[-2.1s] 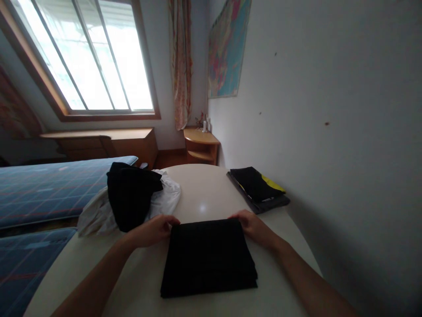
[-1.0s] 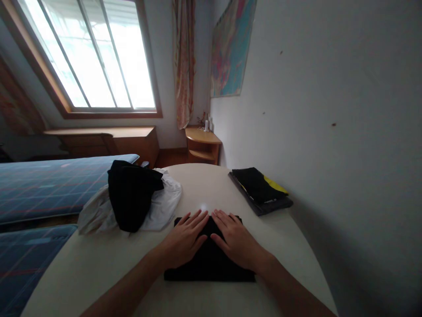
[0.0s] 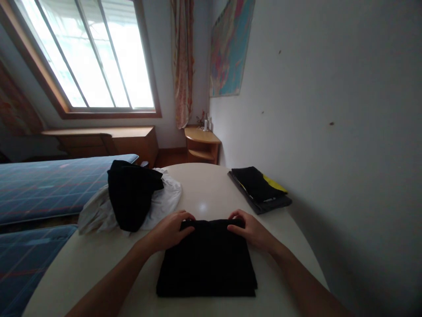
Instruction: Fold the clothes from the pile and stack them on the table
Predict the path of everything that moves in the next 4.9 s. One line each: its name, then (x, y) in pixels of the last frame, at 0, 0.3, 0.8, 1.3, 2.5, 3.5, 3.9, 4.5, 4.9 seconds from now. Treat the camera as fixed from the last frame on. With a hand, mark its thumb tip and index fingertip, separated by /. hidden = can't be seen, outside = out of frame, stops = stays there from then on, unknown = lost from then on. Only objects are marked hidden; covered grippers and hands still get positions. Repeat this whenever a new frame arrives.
plain black folded garment: (208, 257) (206, 266) (208, 266) (221, 254) (219, 242) (231, 202) (241, 178) (256, 182) (256, 182)
left hand: (194, 227)/(195, 223) (203, 230)/(199, 242) (207, 234)/(205, 239) (196, 228)/(193, 225) (188, 210)/(188, 202) (197, 232)/(205, 223) stops
right hand: (227, 226)/(230, 221) (229, 228)/(223, 216) (223, 222)/(220, 213) (236, 213)/(237, 213) (217, 217)/(220, 216) (231, 184)/(233, 181) (241, 163)/(243, 160) (261, 168)/(264, 168) (259, 168)/(264, 167)

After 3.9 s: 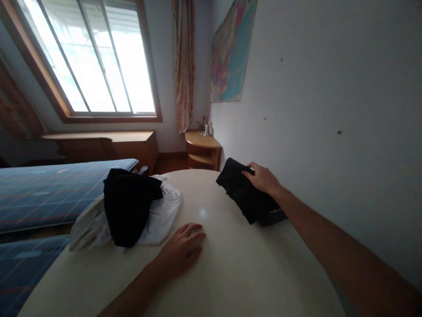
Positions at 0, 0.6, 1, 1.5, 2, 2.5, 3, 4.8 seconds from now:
plain black folded garment: (245, 189) (259, 190) (258, 190) (267, 193) stops
black T-shirt with pink lettering: (129, 204) (129, 204) (129, 204) (129, 204) (129, 204) (129, 199) (160, 190) hidden
white garment: (155, 217) (155, 217) (155, 217) (155, 217) (155, 217) (155, 217) (155, 217) (119, 206)
left hand: (197, 248)/(206, 238) (196, 247)/(206, 237) (196, 246)/(206, 237) (196, 246)/(206, 237) (194, 241)/(203, 232) (138, 202)/(129, 186) (153, 198)/(157, 180) (124, 197)/(124, 185)
right hand: (243, 172)/(246, 168) (264, 177)/(267, 176) (263, 176)/(267, 175) (247, 182)/(252, 178) (217, 210)/(219, 200) (219, 215)/(218, 205) (219, 215)/(218, 205) unknown

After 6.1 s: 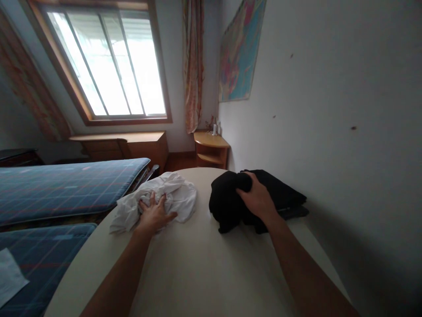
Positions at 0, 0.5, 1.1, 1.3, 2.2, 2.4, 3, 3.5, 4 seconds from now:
black T-shirt with pink lettering: (232, 201) (226, 206) (225, 206) (222, 210) (219, 211) (219, 212) (219, 214) (215, 204) (206, 209)
white garment: (155, 200) (147, 193) (139, 194) (139, 204) (132, 175) (140, 191) (137, 204) (132, 208) (132, 208)
left hand: (174, 213)/(163, 196) (139, 193)/(145, 180) (141, 191)/(147, 182) (157, 200)/(149, 194) (131, 175)/(114, 163) (140, 185)/(130, 173) (175, 193)/(168, 180) (185, 187)/(184, 187) (189, 208)/(186, 189)
right hand: (239, 188)/(243, 175) (232, 195)/(233, 182) (231, 195)/(232, 183) (227, 201)/(226, 188) (222, 205)/(222, 193) (221, 207)/(222, 194) (221, 209)/(219, 193) (232, 186)/(235, 182) (224, 215)/(227, 189)

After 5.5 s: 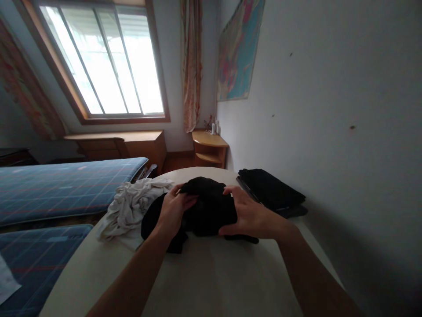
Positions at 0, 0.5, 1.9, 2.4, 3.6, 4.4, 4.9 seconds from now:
black T-shirt with pink lettering: (203, 210) (198, 199) (214, 208) (212, 217) (204, 225) (204, 212) (205, 212)
left hand: (190, 189)/(189, 186) (153, 174)/(152, 168) (199, 217)/(199, 196) (188, 191)/(190, 194) (187, 205)/(176, 186) (185, 202)/(188, 199) (179, 228)/(189, 217)
right hand: (222, 233)/(218, 194) (237, 180)/(232, 180) (261, 167)/(261, 160) (265, 166)/(270, 159) (221, 246)/(214, 224) (240, 190)/(232, 189) (230, 221)/(225, 221)

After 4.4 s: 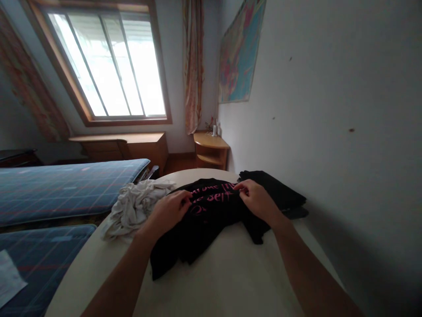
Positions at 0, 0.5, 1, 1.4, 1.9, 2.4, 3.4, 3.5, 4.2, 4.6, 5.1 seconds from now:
black T-shirt with pink lettering: (206, 213) (207, 214) (208, 217) (208, 221) (208, 210) (208, 216) (211, 217) (211, 219) (216, 231) (210, 245) (213, 245)
left hand: (188, 203)/(191, 200) (181, 229)/(190, 219) (166, 214)/(169, 214) (177, 229)/(181, 215) (165, 216)/(168, 213) (180, 245)/(187, 233) (192, 227)/(190, 228) (195, 230)/(193, 232) (177, 241)/(185, 237) (166, 225)/(169, 230) (177, 233)/(179, 232)
right hand: (241, 192)/(233, 190) (231, 223)/(226, 223) (263, 210)/(253, 202) (221, 272)/(218, 260) (257, 209)/(253, 205) (258, 217)/(244, 214) (247, 226)/(234, 214) (250, 226)/(238, 214) (219, 273)/(213, 270) (238, 314)/(226, 311) outside/(189, 315)

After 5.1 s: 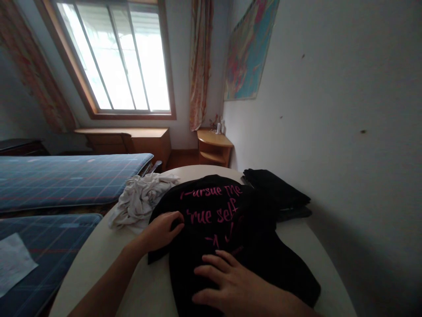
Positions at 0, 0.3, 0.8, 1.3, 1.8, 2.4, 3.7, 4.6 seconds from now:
black T-shirt with pink lettering: (218, 238) (215, 241) (211, 243) (212, 245) (212, 246) (209, 237) (214, 235) (211, 226)
left hand: (182, 225)/(184, 224) (182, 218)/(177, 226) (183, 228)/(189, 217) (171, 223)/(167, 230) (164, 206)/(168, 198) (160, 157)/(160, 156) (190, 199)/(192, 200) (200, 201)/(199, 194)
right hand: (212, 305)/(194, 300) outside (232, 243)/(225, 238) (263, 225)/(251, 211) (253, 213)/(255, 221) (254, 200)/(251, 197) (231, 201)/(229, 198) (224, 203)/(220, 194)

